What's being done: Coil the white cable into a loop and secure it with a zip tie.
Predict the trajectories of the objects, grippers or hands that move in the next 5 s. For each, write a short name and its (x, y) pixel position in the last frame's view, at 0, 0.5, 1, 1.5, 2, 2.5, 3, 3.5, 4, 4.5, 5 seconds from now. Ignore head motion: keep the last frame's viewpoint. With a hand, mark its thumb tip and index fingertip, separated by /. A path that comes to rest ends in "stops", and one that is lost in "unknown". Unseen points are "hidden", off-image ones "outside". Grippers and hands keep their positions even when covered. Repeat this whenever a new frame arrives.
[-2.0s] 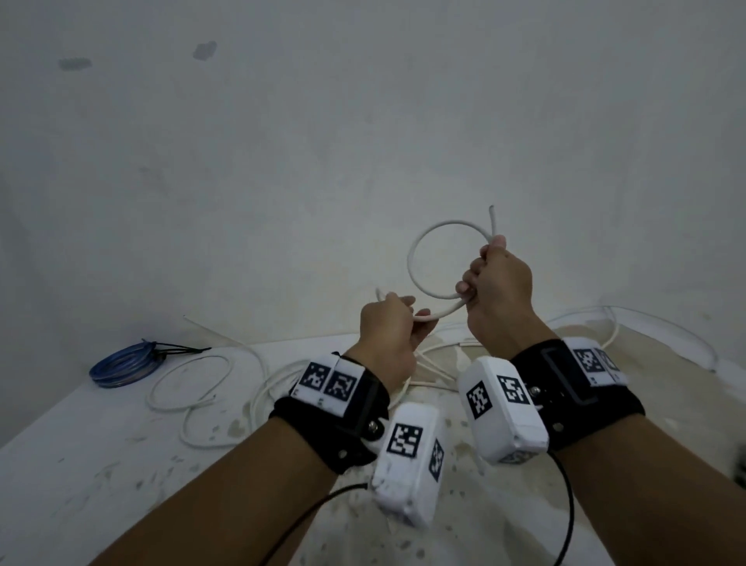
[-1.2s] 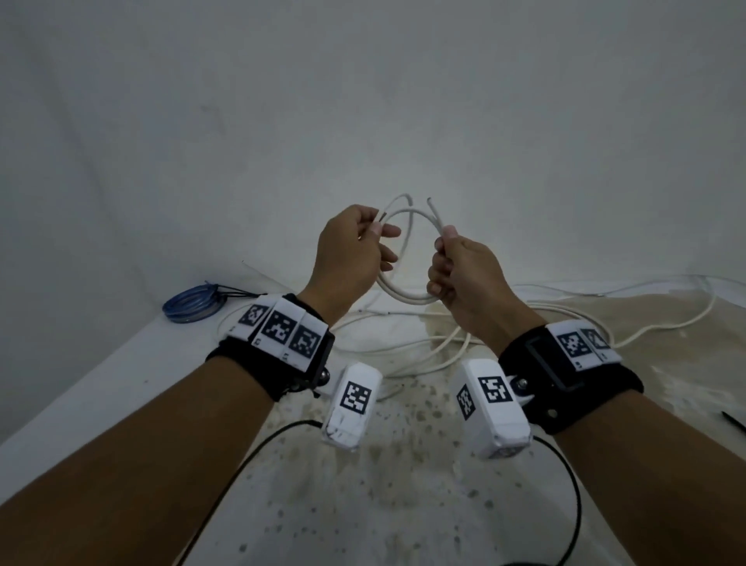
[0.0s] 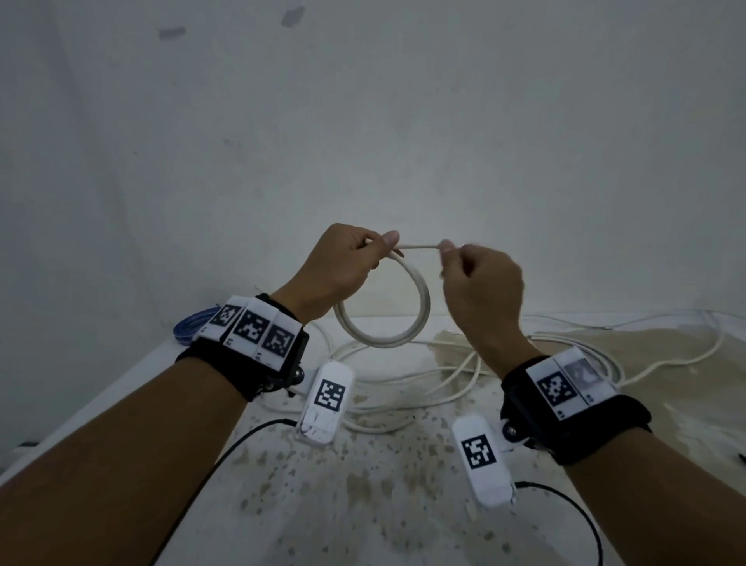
short white cable: (384, 296) (385, 290) (395, 298) (429, 252) (410, 262) (398, 267) (401, 273) (393, 275) (412, 284) (416, 282) (393, 295)
left hand: (394, 230)/(400, 255) (381, 215)/(373, 251) (397, 223)/(396, 248) (376, 269)/(393, 287) (360, 250)/(379, 236) (347, 248)/(366, 246) (342, 245)/(360, 246) (338, 237)/(355, 242) (342, 253)/(357, 266) (354, 255)/(373, 262) (353, 248)/(370, 255)
right hand: (443, 240)/(447, 275) (414, 253)/(430, 277) (428, 241)/(423, 273) (489, 236)/(465, 255) (460, 258)/(439, 270) (436, 247)/(420, 262) (440, 257)/(434, 270) (429, 260)/(422, 274) (452, 268)/(454, 281) (445, 274)/(442, 288) (418, 281)/(414, 296)

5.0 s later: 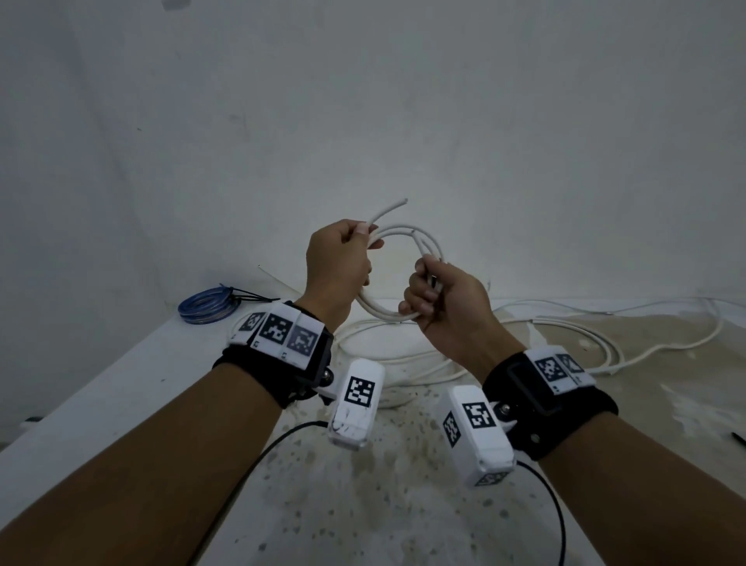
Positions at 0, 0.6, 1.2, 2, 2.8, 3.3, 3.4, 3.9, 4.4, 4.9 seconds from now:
short white cable: (400, 272) (395, 287) (405, 302) (404, 293) (409, 281) (394, 298) (387, 305) (440, 255) (405, 281) (395, 287)
left hand: (361, 225)/(378, 232) (369, 233)/(382, 246) (388, 253)/(403, 259) (371, 236)/(385, 250) (381, 237)/(404, 238) (389, 224)/(400, 243) (389, 220)/(401, 238) (376, 303)/(370, 306) (379, 238)/(394, 234) (397, 230)/(407, 244)
right hand: (425, 259)/(421, 273) (413, 267)/(410, 282) (416, 274)/(412, 290) (424, 267)/(422, 277) (424, 263)/(421, 274) (412, 265)/(408, 278) (403, 275)/(400, 289) (466, 242)/(456, 246) (421, 264)/(417, 272) (408, 256)/(398, 277)

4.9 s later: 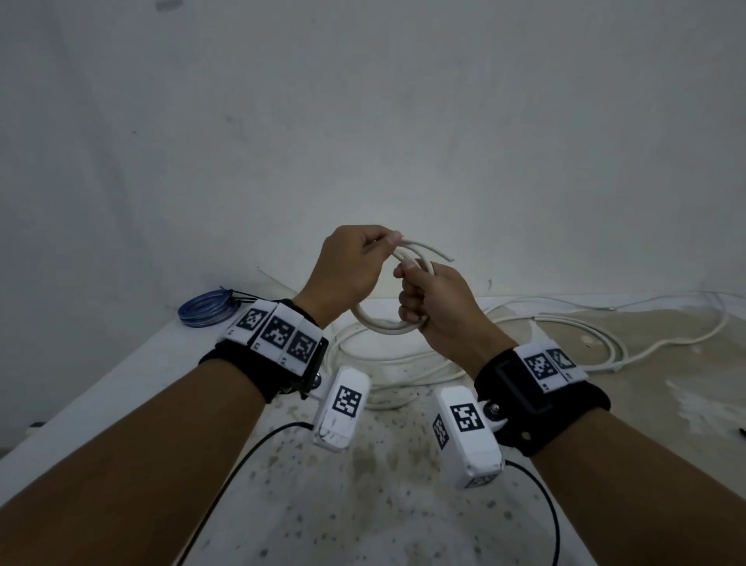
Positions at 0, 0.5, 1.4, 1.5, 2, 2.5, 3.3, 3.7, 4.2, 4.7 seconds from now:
short white cable: (394, 287) (395, 294) (405, 312) (412, 316) (481, 336) (583, 380) (566, 381) (556, 378) (411, 333) (412, 319)
black zip tie: hidden hidden outside outside outside outside (733, 457) (672, 412) (426, 295) (419, 285)
left hand: (395, 229)/(405, 243) (374, 234)/(388, 248) (407, 254)/(405, 265) (414, 259)/(411, 271) (484, 275)/(488, 291) (591, 310)/(592, 329) (574, 313)/(572, 331) (560, 310)/(560, 329) (410, 277)/(410, 293) (403, 274)/(415, 278)
right hand: (407, 255)/(397, 277) (418, 257)/(394, 275) (432, 268)/(427, 282) (438, 272)/(440, 287) (506, 287)/(509, 304) outside outside (723, 398)/(738, 411) (426, 275)/(424, 274) (416, 266)/(415, 265)

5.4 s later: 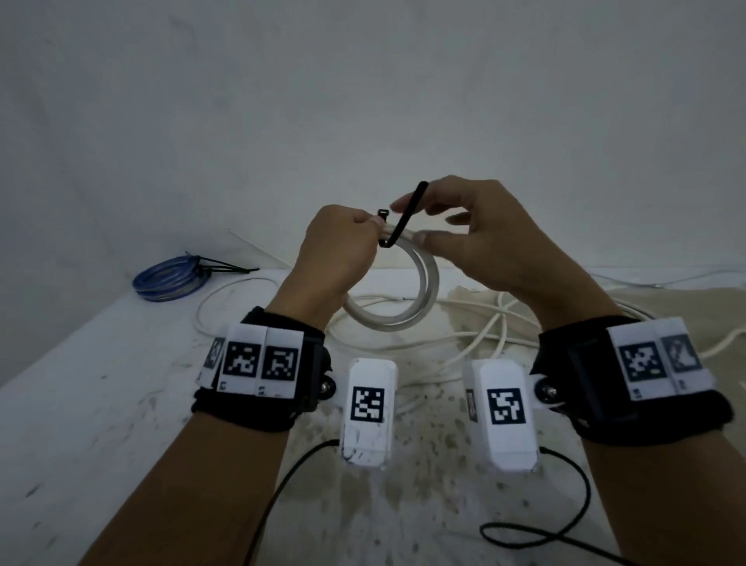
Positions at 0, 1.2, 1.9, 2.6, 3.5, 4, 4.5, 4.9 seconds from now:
short white cable: (390, 280) (392, 291) (395, 296) (398, 296) (435, 290) (447, 285) stops
black zip tie: (401, 223) (409, 250) (412, 253) (425, 251) (442, 205) (471, 197) (468, 190) (460, 209)
left hand: (379, 217)/(392, 239) (388, 226)/(403, 240) (391, 231)/(406, 248) (410, 231)/(421, 250) (426, 220)/(442, 246) (440, 209)/(464, 220) (437, 206)/(462, 223) (433, 206)/(458, 218)
right hand: (410, 232)/(397, 209) (422, 220)/(409, 221) (425, 226)/(414, 228) (418, 228)/(427, 233) (441, 195)/(441, 210) (465, 180)/(473, 187) (465, 175)/(468, 186) (455, 187)/(450, 211)

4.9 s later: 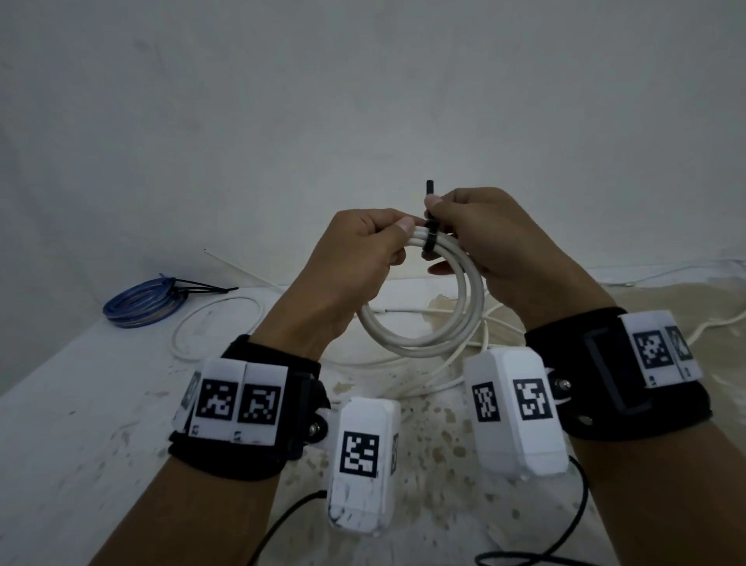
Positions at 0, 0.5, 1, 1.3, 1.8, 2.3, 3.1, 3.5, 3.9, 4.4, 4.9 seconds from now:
short white cable: (421, 293) (420, 292) (428, 288) (428, 294) (418, 300) (406, 301) (411, 306) (410, 309) (345, 280) (306, 366) (185, 264)
black zip tie: (431, 221) (430, 190) (439, 181) (440, 194) (425, 195) (416, 199) (427, 204) (423, 212) (354, 153) (306, 238) (232, 198)
left hand: (403, 219)/(429, 230) (399, 219)/(426, 219) (411, 214)/(438, 223) (415, 218)/(436, 243) (404, 232)/(417, 247) (419, 233)/(415, 246) (426, 237)/(440, 256) (419, 240)/(432, 266) (337, 187)/(343, 208) (285, 277)/(298, 288) (150, 210)/(171, 237)
right hand: (424, 200)/(421, 223) (418, 197)/(430, 211) (427, 187)/(437, 203) (429, 197)/(437, 212) (417, 199)/(426, 215) (405, 202)/(405, 226) (409, 207)/(408, 234) (407, 212)/(403, 237) (337, 178)/(336, 191) (289, 269)/(297, 268) (221, 211)/(219, 220)

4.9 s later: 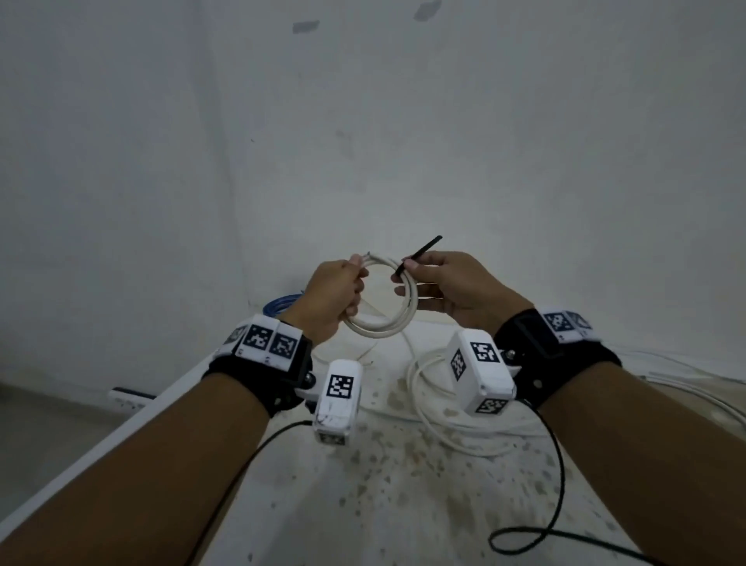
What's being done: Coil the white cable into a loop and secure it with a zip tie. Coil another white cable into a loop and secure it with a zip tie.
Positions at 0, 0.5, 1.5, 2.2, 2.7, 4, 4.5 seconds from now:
short white cable: (380, 296) (349, 310) (338, 323) (344, 327) (344, 327) (344, 327) hidden
black zip tie: (416, 256) (378, 280) hidden (380, 318) (380, 318) (380, 318) hidden
long white cable: (457, 420) (457, 420) (457, 420) (457, 420) (498, 419) (602, 400) (558, 373)
left hand: (356, 255)/(367, 275) (334, 283)/(341, 301) (339, 361)/(348, 356) (343, 349)/(341, 349) (476, 401)/(470, 390) (568, 344)/(560, 372) (494, 165)/(491, 199)
right hand: (405, 263)/(400, 268) (367, 288)/(366, 294) (351, 323)/(359, 323) (420, 319)/(423, 326) (542, 393)/(550, 395) (684, 356)/(715, 378) (666, 272)/(647, 315)

